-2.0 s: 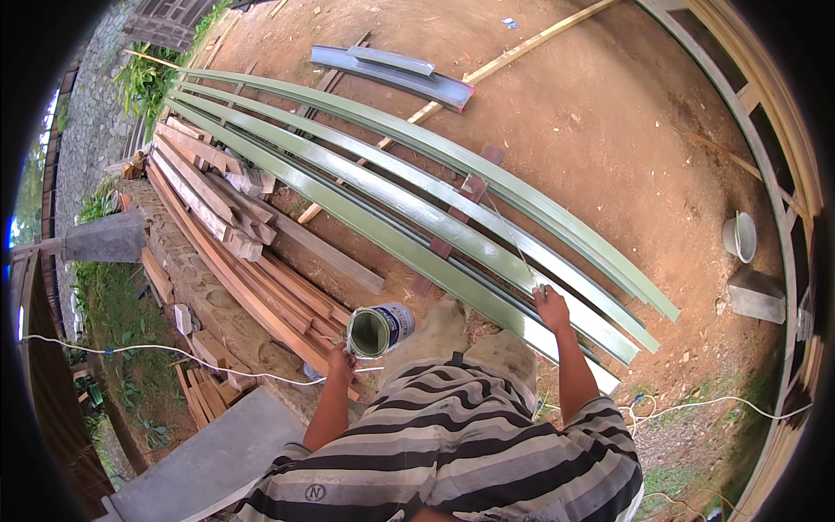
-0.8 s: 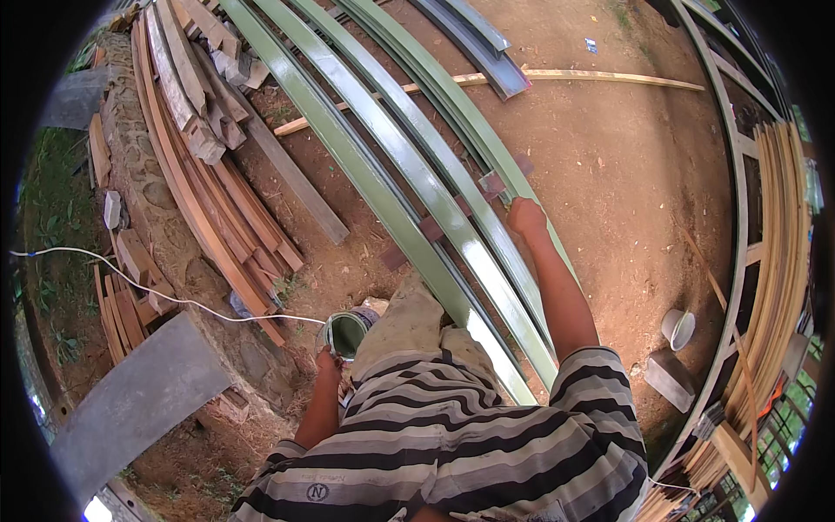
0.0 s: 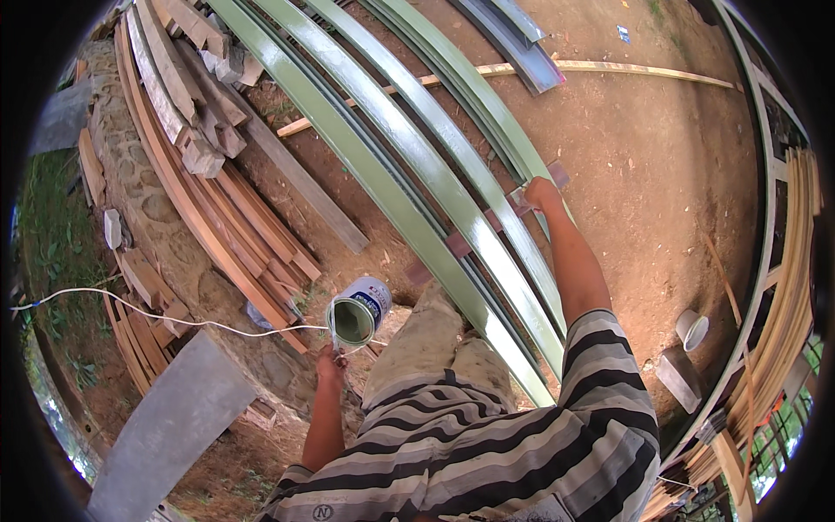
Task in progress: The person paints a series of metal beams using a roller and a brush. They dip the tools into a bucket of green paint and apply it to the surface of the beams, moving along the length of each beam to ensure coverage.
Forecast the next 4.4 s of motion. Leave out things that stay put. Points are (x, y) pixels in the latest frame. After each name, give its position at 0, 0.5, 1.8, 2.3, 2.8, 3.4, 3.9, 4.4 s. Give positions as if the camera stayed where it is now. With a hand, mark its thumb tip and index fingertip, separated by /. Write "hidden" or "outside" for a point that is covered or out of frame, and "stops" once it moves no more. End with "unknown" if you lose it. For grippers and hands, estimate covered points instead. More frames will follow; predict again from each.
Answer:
open can of green paint: (359, 312) (371, 322) (371, 328) (365, 374) (343, 379) (315, 389) (346, 401) (367, 385)
long-handled paint roller: (502, 159) (504, 160) (500, 196) (427, 284) (258, 276) (176, 314) (241, 405) (260, 392)
left hand: (329, 344)/(337, 348) (342, 346)/(348, 347) (349, 345)/(354, 344) (345, 382)/(351, 382) (336, 390)/(342, 390) (322, 405)/(324, 401) (347, 410)/(350, 405) (379, 398)/(381, 392)
right hand: (532, 195)/(532, 197) (524, 192)/(528, 198) (537, 304)/(549, 287) (499, 359)/(505, 343) (340, 324)/(340, 307) (235, 322)/(234, 305) (259, 381)/(256, 371) (274, 379)/(270, 371)

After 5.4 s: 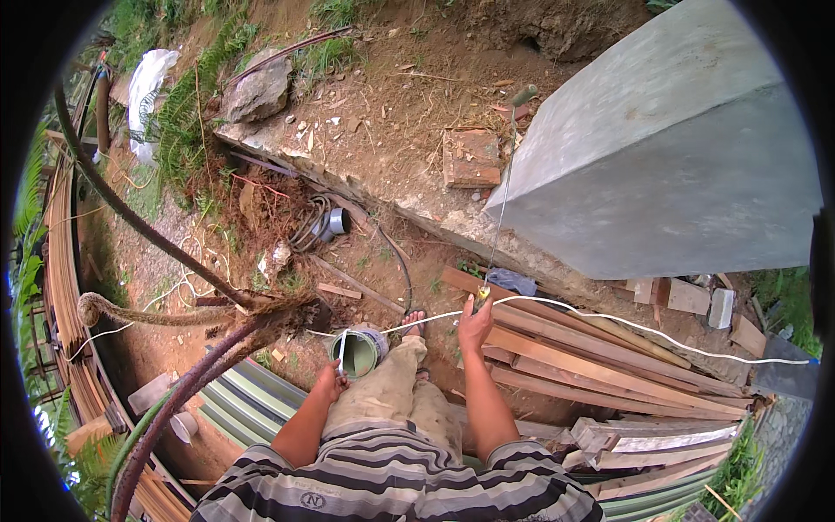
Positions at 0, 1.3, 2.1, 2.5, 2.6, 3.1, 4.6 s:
open can of green paint: (359, 352) (341, 365) (300, 418) (306, 454) (307, 457) (306, 447) (304, 442)
long-handled paint roller: (504, 202) (502, 331) (437, 387) (389, 385) (380, 386) (325, 391) (323, 400)
left hand: (337, 360)/(343, 369) (316, 364)/(321, 369) (281, 422)/(288, 421) (286, 453)/(292, 453) (285, 458)/(290, 458) (290, 458)/(296, 459) (286, 451)/(292, 452)
right hand: (471, 296)/(482, 296) (483, 433)/(490, 441) (504, 454)/(517, 448) (462, 439)/(476, 423) (452, 441)/(465, 427) (406, 466)/(416, 462) (410, 467)/(418, 461)

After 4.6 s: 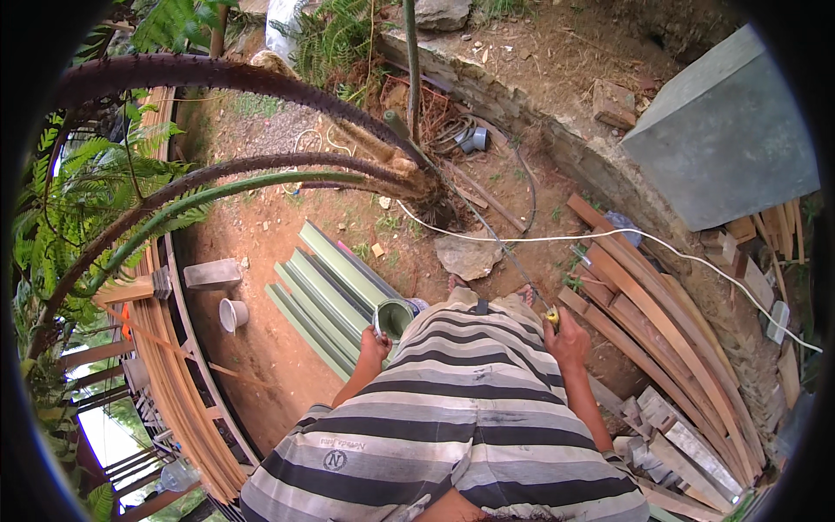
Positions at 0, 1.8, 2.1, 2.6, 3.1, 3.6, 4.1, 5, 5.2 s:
open can of green paint: (397, 320) (401, 313) (402, 312) (403, 310) (404, 311) (404, 309) (409, 306) (385, 321) (378, 336)
long-handled paint roller: (485, 224) (502, 226) (504, 236) (502, 220) (500, 213) (524, 220) (560, 226) (474, 243) (439, 240)
left hand: (372, 324)/(378, 328) (378, 318)/(384, 321) (381, 316)/(388, 319) (383, 316)/(391, 318) (384, 316)/(391, 319) (383, 316)/(391, 319) (388, 311)/(395, 314) (371, 328)/(378, 329) (366, 351)/(372, 350)
right hand: (548, 322)/(559, 315) (555, 323)/(565, 322) (559, 336)/(572, 344) (556, 313)/(568, 310) (562, 316)/(571, 300) (555, 331)/(565, 337) (569, 332)/(577, 342) (559, 276)/(574, 267) (513, 261)/(525, 245)

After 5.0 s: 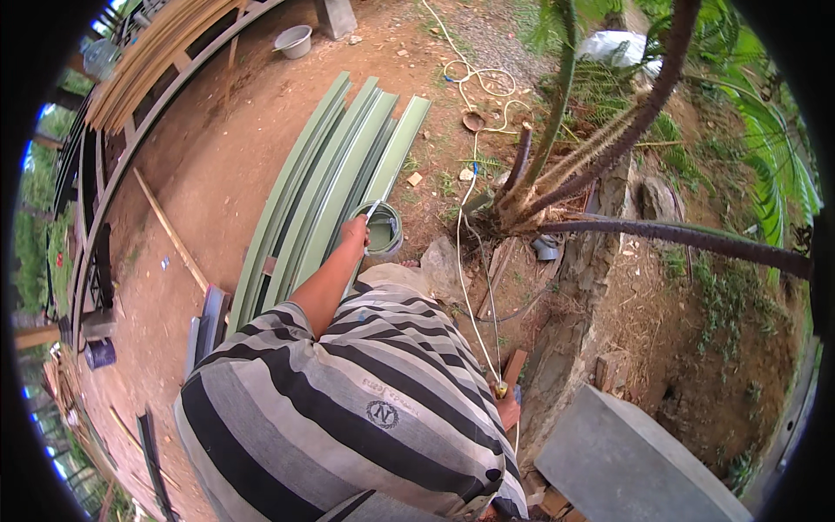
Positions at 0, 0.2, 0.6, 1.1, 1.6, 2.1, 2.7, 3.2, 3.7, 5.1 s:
open can of green paint: (378, 230) (363, 229) (329, 242) (308, 233) (310, 217) (346, 152) (392, 73) (433, 77) (493, 77) (488, 50)
long-handled paint roller: (493, 300) (487, 267) (458, 181) (467, 117) (487, 62) (454, 41) (407, 25) (379, 35) (372, 40) (328, 106)
left hand: (365, 217)/(367, 224) (341, 221)/(345, 227) (324, 234)/(326, 239) (300, 245)/(304, 249) (299, 231)/(306, 231) (322, 173)/(329, 170) (384, 86)/(386, 85) (450, 85)/(447, 83) (510, 82)/(509, 78) (511, 41)/(506, 40)
right hand: (494, 385)/(505, 393) (494, 342)/(508, 346) (467, 236)/(470, 246) (456, 145)/(455, 149) (478, 83)/(476, 87) (469, 44)/(476, 48) (454, 17)/(448, 15) (403, 16)/(390, 20) (384, 17)/(376, 22) (338, 83)/(333, 89)

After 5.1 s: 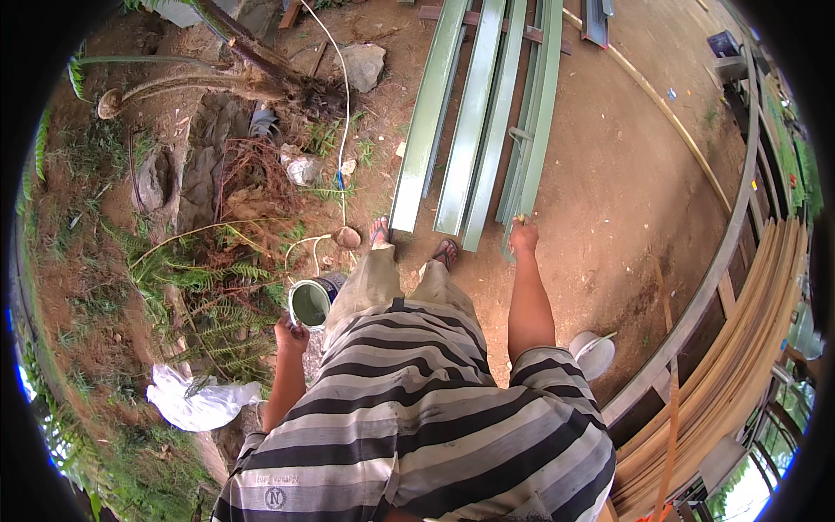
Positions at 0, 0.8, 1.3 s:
open can of green paint: (316, 300) (343, 322) (354, 278)
long-handled paint roller: (521, 180) (539, 69) (542, 71)
left hand: (283, 315)/(291, 317) (296, 351)/(304, 353) (308, 314)/(316, 319)
right hand: (516, 218)/(522, 215) (541, 90)/(540, 96) (542, 96)/(542, 99)

